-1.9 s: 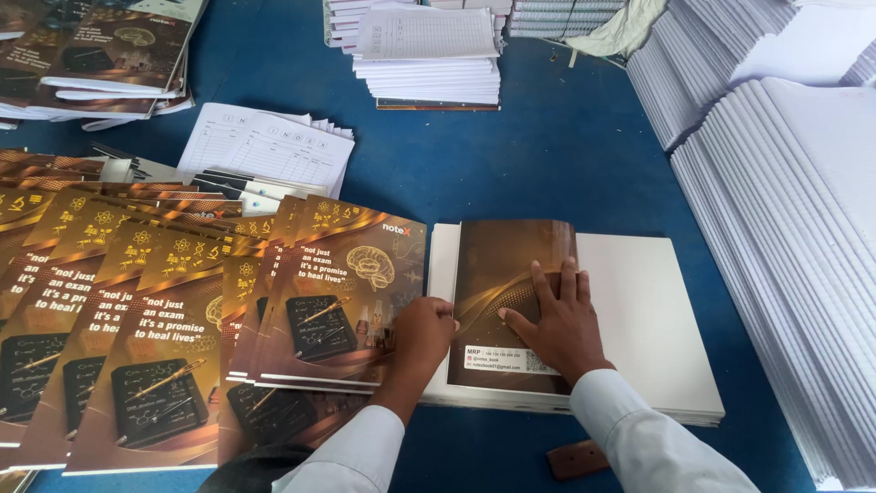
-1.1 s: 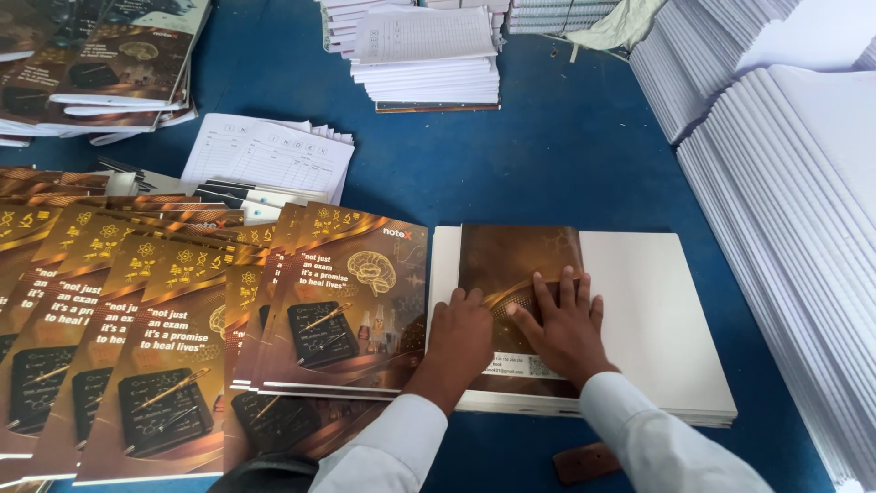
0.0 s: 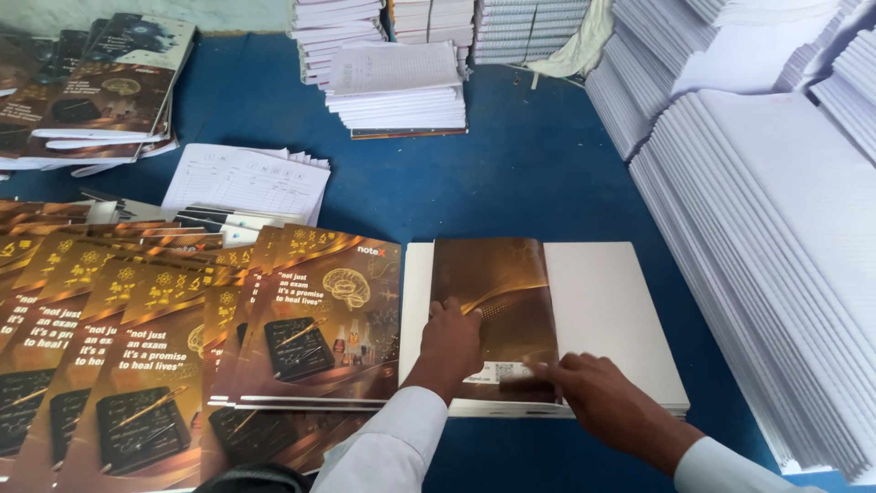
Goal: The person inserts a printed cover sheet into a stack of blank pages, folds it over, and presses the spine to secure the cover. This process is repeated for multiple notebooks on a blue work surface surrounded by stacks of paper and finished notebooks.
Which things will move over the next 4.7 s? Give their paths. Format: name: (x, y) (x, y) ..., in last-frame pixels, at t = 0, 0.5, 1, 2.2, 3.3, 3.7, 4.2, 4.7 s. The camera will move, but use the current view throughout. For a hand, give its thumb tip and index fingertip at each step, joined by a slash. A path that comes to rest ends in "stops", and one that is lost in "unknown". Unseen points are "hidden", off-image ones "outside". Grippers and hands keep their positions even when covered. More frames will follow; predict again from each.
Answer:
brown wooden creasing block: (527, 389) (540, 328) (536, 243) (548, 416) (570, 446) stops
brown printed cover sheet, white inside: (493, 318) (493, 318) (495, 322) (497, 318) (464, 318) (428, 304) (354, 293) (338, 307)
brown printed cover sheet, white inside: (568, 322) (568, 322) (568, 322) (568, 322) (568, 322) (568, 322) (568, 322) (535, 320)
left hand: (468, 352)/(475, 319) (471, 351)/(474, 322) (471, 354)/(475, 311) (474, 338)/(481, 308) (548, 373)/(486, 307) (470, 315)/(450, 277) (316, 312)/(301, 279) (283, 334)/(258, 295)
right hand: (565, 387)/(535, 369) (562, 341)/(542, 313) (550, 253)/(539, 230) (575, 423)/(541, 408) (532, 343)/(518, 335) (523, 349)/(517, 344) (622, 336)/(648, 344) (631, 329)/(659, 346)

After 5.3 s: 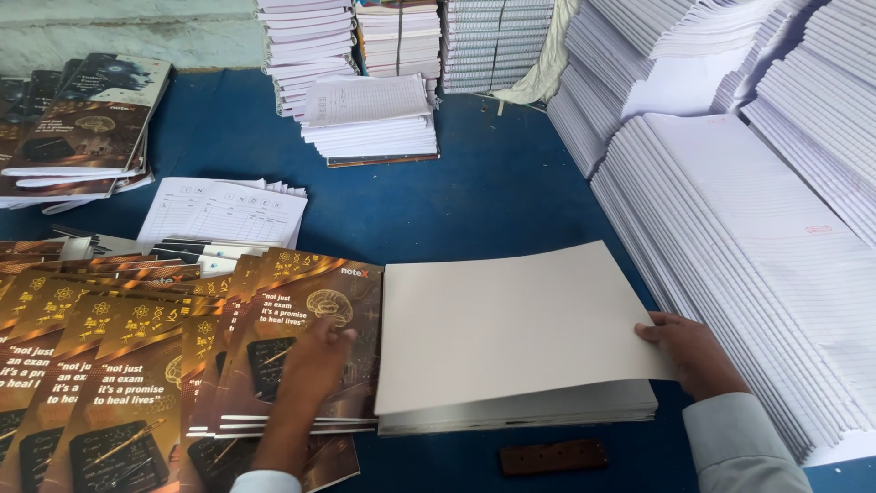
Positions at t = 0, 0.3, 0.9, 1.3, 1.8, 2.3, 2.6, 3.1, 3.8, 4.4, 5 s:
brown wooden creasing block: (553, 456) (553, 456) (553, 456) (553, 456) (553, 456) (553, 456) (553, 456) (553, 456) (553, 456) (538, 454) (518, 379)
brown printed cover sheet, white inside: (517, 329) (517, 318) (501, 326) (453, 315) (427, 324) (422, 323) (424, 323) (427, 321) (439, 332) (443, 336) (447, 332)
left hand: (350, 332)/(334, 322) (390, 340)/(381, 329) (409, 352)/(403, 337) (410, 353)/(403, 335) (405, 354)/(408, 345) (413, 352)/(410, 348) (412, 352)/(410, 347) (404, 350)/(408, 342) (455, 390)/(431, 363) (453, 389)/(435, 347) (449, 367)/(458, 337)
right hand: (639, 325)/(647, 325) (647, 319)/(654, 319) (556, 295)/(543, 291) (496, 328)/(502, 275) (459, 346)/(486, 283) (454, 348)/(484, 288) (452, 347)/(483, 290) (451, 341)/(486, 295) (503, 364)/(514, 367) (553, 455)/(545, 442) (529, 387)/(515, 365)

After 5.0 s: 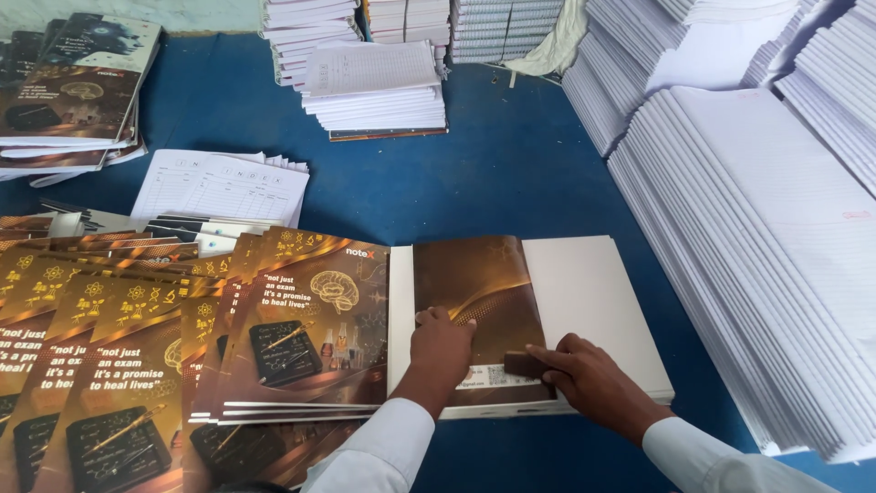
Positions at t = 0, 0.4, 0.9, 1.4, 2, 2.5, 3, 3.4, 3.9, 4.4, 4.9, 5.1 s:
brown wooden creasing block: (531, 364) (523, 301) (515, 244) (516, 276) (532, 377) (542, 455) (561, 445) stops
brown printed cover sheet, white inside: (479, 318) (478, 323) (483, 330) (478, 323) (481, 322) (481, 320) (485, 320) (440, 313) (389, 268) (327, 304) (314, 309) (314, 309)
brown printed cover sheet, white inside: (560, 315) (560, 315) (560, 315) (560, 315) (560, 315) (560, 315) (560, 315) (560, 315) (560, 315) (525, 329) (541, 329) (544, 326)
left hand: (463, 350)/(472, 321) (456, 356)/(471, 321) (456, 355)/(470, 324) (459, 368)/(471, 323) (469, 336)/(475, 327) (464, 340)/(474, 323) (466, 359)/(469, 322) (522, 358)/(481, 302) (383, 311)/(360, 266) (272, 340)/(246, 302) (336, 317)/(313, 287) (374, 325)/(358, 302)
right hand: (546, 373)/(531, 350) (538, 311)/(528, 288) (524, 254)/(524, 232) (528, 283)/(521, 265) (546, 386)/(542, 381) (561, 461)/(558, 458) (534, 360)/(545, 347) (533, 323)/(509, 337) (585, 333)/(607, 322) (612, 331)/(644, 345) (639, 328)/(665, 326) (646, 323)/(670, 311)

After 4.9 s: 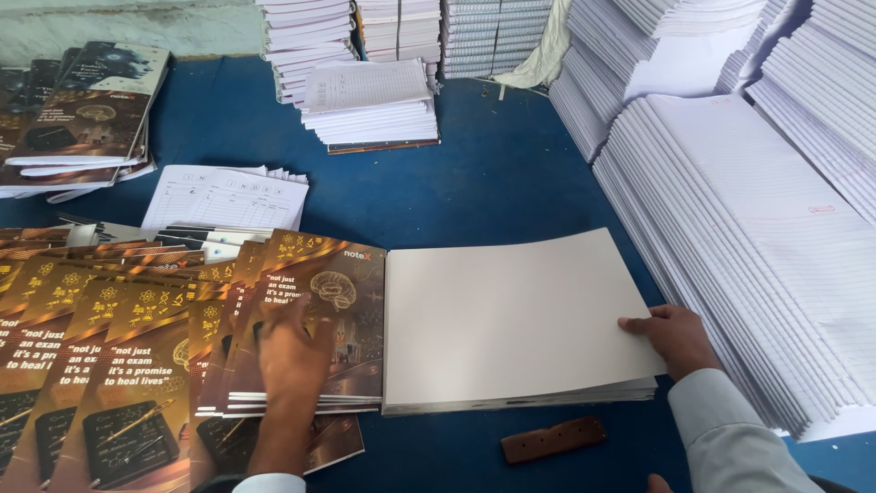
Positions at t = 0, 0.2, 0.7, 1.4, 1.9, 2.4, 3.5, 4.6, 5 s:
brown wooden creasing block: (553, 440) (553, 440) (553, 440) (553, 440) (553, 440) (553, 440) (553, 440) (553, 440) (535, 450)
brown printed cover sheet, white inside: (513, 319) (514, 316) (519, 313) (521, 307) (497, 300) (458, 295) (442, 302) (451, 304) (467, 313)
left hand: (328, 320)/(305, 292) (365, 327)/(349, 306) (388, 332)/(374, 311) (401, 329)/(392, 309) (417, 332)/(411, 311) (417, 335)/(415, 309) (416, 329)/(416, 321) (460, 366)/(441, 345) (462, 369)/(445, 338)
right hand: (622, 324)/(649, 321) (628, 317)/(652, 306) (632, 307)/(647, 301) (649, 283)/(648, 293) (536, 297)/(532, 278) (492, 337)/(497, 285) (474, 347)/(478, 300) (492, 330)/(504, 316) (549, 455)/(536, 434)

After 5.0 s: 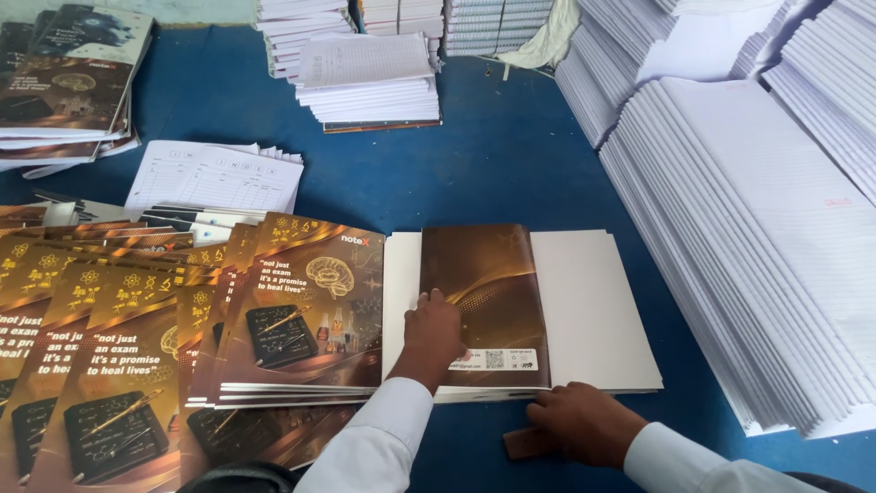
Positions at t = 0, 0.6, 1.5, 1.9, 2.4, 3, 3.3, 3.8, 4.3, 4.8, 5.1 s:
brown wooden creasing block: (537, 441) (516, 366) (521, 247) (520, 235) (530, 356) (544, 456) (554, 445) stops
brown printed cover sheet, white inside: (482, 304) (478, 304) (479, 310) (479, 310) (480, 306) (482, 306) (483, 308) (455, 300) (409, 247) (328, 282) (320, 292)
brown printed cover sheet, white inside: (561, 308) (561, 308) (561, 308) (561, 308) (561, 308) (561, 308) (561, 308) (561, 308) (561, 308) (519, 307) (523, 307)
left hand: (465, 359)/(448, 328) (462, 342)/(469, 297) (457, 334)/(472, 303) (452, 337)/(471, 303) (465, 322)/(474, 306) (462, 328)/(476, 304) (463, 334)/(476, 306) (542, 355)/(495, 285) (416, 307)/(390, 259) (282, 322)/(260, 280) (265, 334)/(241, 286)
right hand: (553, 448)/(540, 426) (530, 377)/(514, 349) (532, 256)/(525, 232) (531, 244)/(526, 223) (544, 363)/(524, 341) (560, 437)/(548, 439) (546, 354)/(557, 329) (523, 315)/(511, 342) (570, 323)/(589, 312) (608, 324)/(642, 333) (629, 315)/(645, 318)

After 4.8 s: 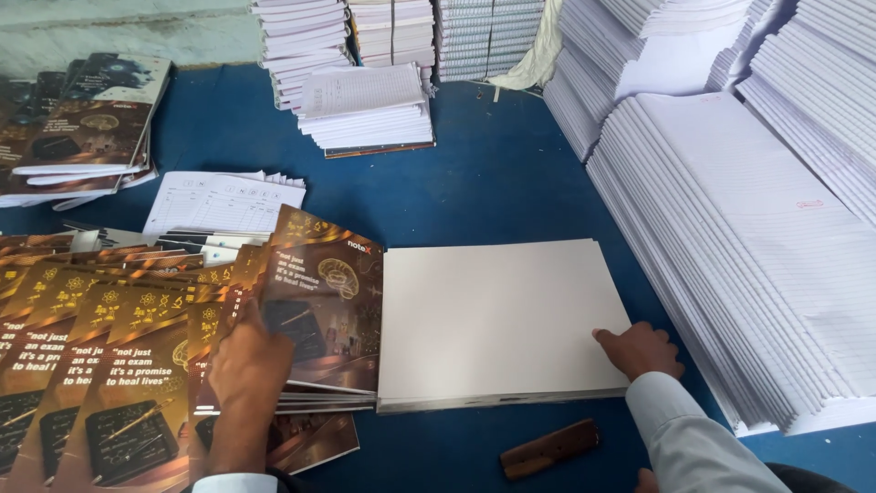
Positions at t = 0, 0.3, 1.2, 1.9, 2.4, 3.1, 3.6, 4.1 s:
brown printed cover sheet, white inside: (322, 301) (315, 312) (302, 318) stops
brown printed cover sheet, white inside: (500, 319) (501, 319) (520, 307) (498, 302) (472, 302) (455, 309) (453, 311) (460, 315)
left hand: (277, 341)/(256, 302) (262, 353)/(240, 308) (405, 330)/(401, 325) (409, 334)/(407, 309) (411, 334)/(410, 320) (420, 334)/(414, 330) (416, 333)/(414, 327) (429, 330)/(433, 324)
right hand: (598, 333)/(634, 341) (617, 323)/(634, 326) (638, 297)/(643, 302) (529, 282)/(521, 287) (480, 313)/(507, 268) (460, 322)/(489, 278) (458, 326)/(486, 282) (465, 329)/(494, 291)

